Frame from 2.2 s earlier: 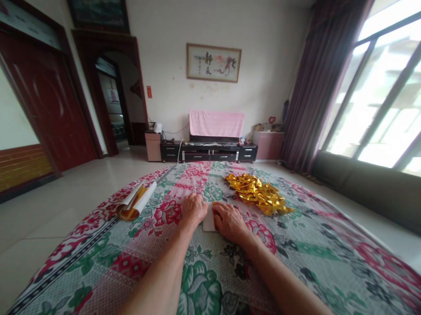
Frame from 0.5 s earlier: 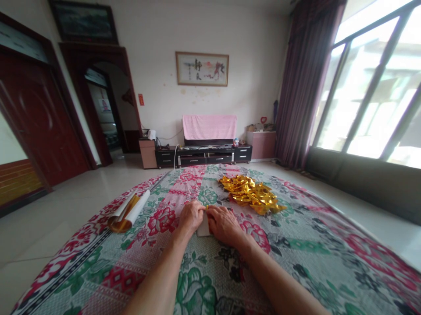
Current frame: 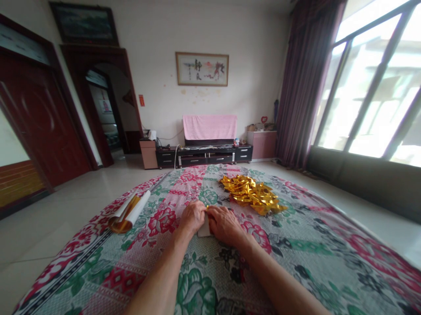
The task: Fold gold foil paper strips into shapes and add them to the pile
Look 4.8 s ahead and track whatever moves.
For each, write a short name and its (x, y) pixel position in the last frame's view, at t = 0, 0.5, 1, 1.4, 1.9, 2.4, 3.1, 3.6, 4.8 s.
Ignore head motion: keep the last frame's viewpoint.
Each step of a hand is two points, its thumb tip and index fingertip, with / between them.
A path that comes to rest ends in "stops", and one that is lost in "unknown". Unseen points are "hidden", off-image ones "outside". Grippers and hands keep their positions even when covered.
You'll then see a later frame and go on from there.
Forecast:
left hand: (202, 211)/(208, 212) (203, 213)/(208, 215) (202, 213)/(209, 214) (202, 213)/(209, 213) (202, 210)/(208, 212) (200, 213)/(208, 213) (193, 214)/(205, 211) (191, 215)/(202, 213) (193, 220)/(202, 219)

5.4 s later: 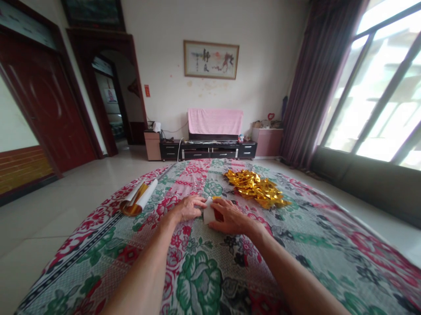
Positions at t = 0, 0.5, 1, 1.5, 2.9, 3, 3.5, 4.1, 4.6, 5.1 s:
left hand: (198, 213)/(208, 208) (198, 214)/(209, 207) (201, 216)/(208, 214) (204, 220)/(209, 216) (206, 218)/(209, 217) (207, 217)/(208, 216) (210, 217)/(210, 216) (209, 215)/(209, 216) (209, 220)/(211, 216) (208, 221)/(209, 218)

